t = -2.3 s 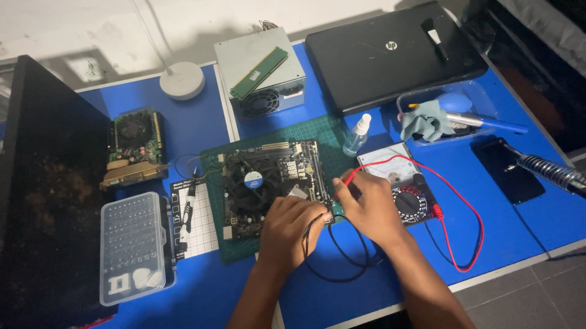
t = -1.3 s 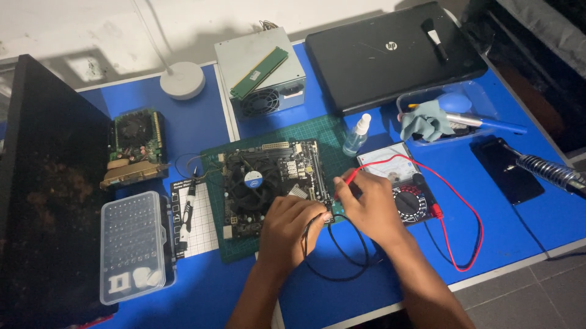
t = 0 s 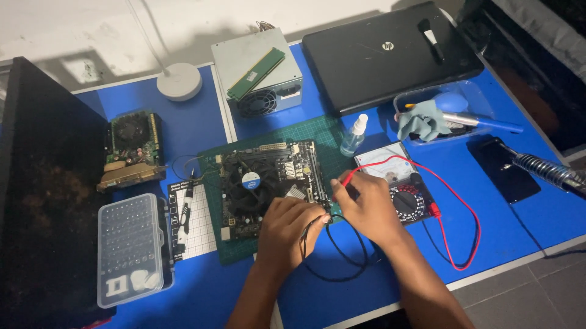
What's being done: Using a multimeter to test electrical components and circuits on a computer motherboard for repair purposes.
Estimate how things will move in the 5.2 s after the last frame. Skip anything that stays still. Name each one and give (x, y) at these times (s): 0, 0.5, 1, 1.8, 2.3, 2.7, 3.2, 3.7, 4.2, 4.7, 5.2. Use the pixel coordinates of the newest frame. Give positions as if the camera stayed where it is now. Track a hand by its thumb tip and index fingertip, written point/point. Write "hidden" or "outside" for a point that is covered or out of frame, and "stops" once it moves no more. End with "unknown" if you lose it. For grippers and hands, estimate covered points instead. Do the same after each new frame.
red multimeter probe: (343, 185) (341, 187) (343, 185) (343, 186) (343, 185) (344, 185) (338, 193) stops
black multimeter probe: (316, 219) (316, 220) (316, 220) (316, 220) (314, 221) (308, 224) (278, 217) (307, 223) stops
left hand: (326, 215)/(323, 215) (326, 215)/(324, 215) (326, 215)/(322, 215) (326, 215)/(323, 215) (326, 216)/(323, 216) (323, 217)/(321, 217) (289, 210)/(289, 204) (320, 216)/(315, 218) stops
right hand: (334, 180)/(338, 198) (332, 184)/(342, 198) (334, 183)/(343, 197) (333, 184)/(344, 199) (333, 181)/(341, 196) (334, 180)/(337, 195) (331, 189)/(337, 196) (326, 190)/(332, 198) stops

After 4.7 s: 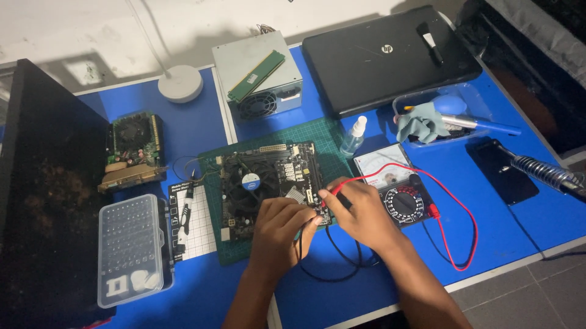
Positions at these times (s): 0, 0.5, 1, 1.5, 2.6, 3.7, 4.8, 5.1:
red multimeter probe: (332, 194) (332, 194) (333, 194) (333, 194) (334, 193) (335, 193) (343, 187) (340, 189)
right hand: (322, 194)/(329, 199) (322, 194)/(330, 200) (322, 194)/(329, 199) (321, 193)/(331, 201) (323, 192)/(333, 204) (324, 191)/(332, 203) (332, 185)/(336, 200) (329, 187)/(339, 201)

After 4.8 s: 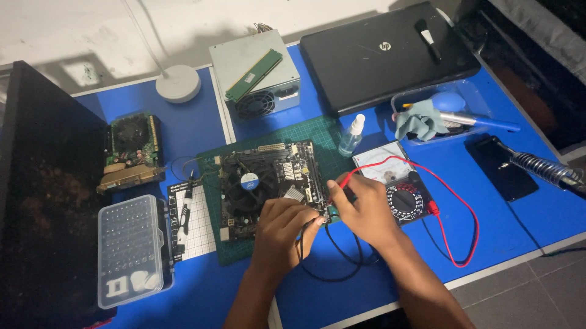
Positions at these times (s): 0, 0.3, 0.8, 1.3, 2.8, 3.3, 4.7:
red multimeter probe: (342, 186) (339, 187) (338, 187) (340, 188) (329, 201) (326, 200) (324, 191)
black multimeter probe: (309, 223) (310, 225) (308, 225) (299, 227) (262, 226) (266, 219) (285, 205)
left hand: (320, 217)/(317, 220) (321, 218)/(317, 221) (321, 217)/(317, 222) (313, 216)/(311, 221) (280, 215)/(276, 215) (278, 216)/(276, 206) (296, 203)/(292, 198)
right hand: (331, 183)/(335, 198) (328, 185)/(338, 199) (327, 186)/(338, 200) (328, 187)/(333, 198) (322, 201)/(324, 205) (319, 200)/(316, 198) (317, 190)/(317, 194)

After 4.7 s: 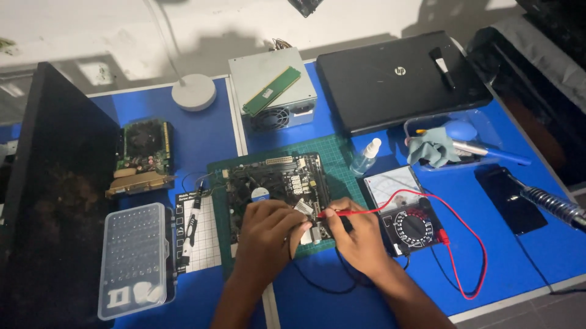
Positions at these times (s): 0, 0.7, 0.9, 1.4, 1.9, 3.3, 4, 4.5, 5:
red multimeter probe: (337, 213) (337, 215) (337, 215) (338, 214) (339, 213) (338, 214) (338, 212) (328, 212) (321, 219)
black multimeter probe: (298, 225) (301, 227) (300, 227) (299, 227) (298, 227) (296, 230) (286, 232) (272, 235) (273, 240)
left hand: (309, 224)/(305, 219) (312, 225)/(307, 222) (312, 226)/(307, 223) (310, 224)/(307, 221) (310, 225)/(306, 221) (310, 224)/(306, 224) (301, 224)/(297, 220) (289, 227)/(280, 228) (285, 233)/(282, 238)
right hand: (330, 212)/(329, 216) (329, 212)/(328, 216) (329, 212)/(328, 216) (330, 212)/(328, 217) (329, 212)/(327, 216) (329, 212)/(328, 217) (328, 211)/(327, 215) (322, 213)/(322, 213) (311, 219)/(315, 225)

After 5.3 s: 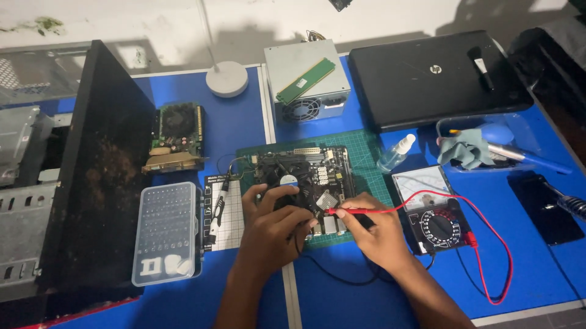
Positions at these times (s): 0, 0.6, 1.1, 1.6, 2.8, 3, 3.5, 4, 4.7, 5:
red multimeter probe: (349, 211) (349, 212) (349, 212) (349, 212) (352, 214) (349, 217) (329, 214) stops
black multimeter probe: (301, 226) (299, 226) (298, 226) (295, 228) (283, 226) (280, 229) stops
left hand: (314, 218)/(310, 223) (316, 219)/(311, 223) (317, 218)/(311, 222) (315, 217)/(309, 219) (305, 221)/(300, 218) (304, 223)/(298, 220) (294, 221)/(291, 222) (297, 218)/(292, 224) (295, 223)/(292, 224) (296, 224)/(291, 224)
right hand: (339, 212)/(340, 215) (338, 213)/(339, 219) (339, 212)/(339, 220) (339, 212)/(339, 219) (346, 215)/(345, 216) (341, 217)/(339, 224) (322, 209)/(325, 218) (319, 208)/(322, 215) (319, 212)/(325, 222) (318, 212)/(325, 223)

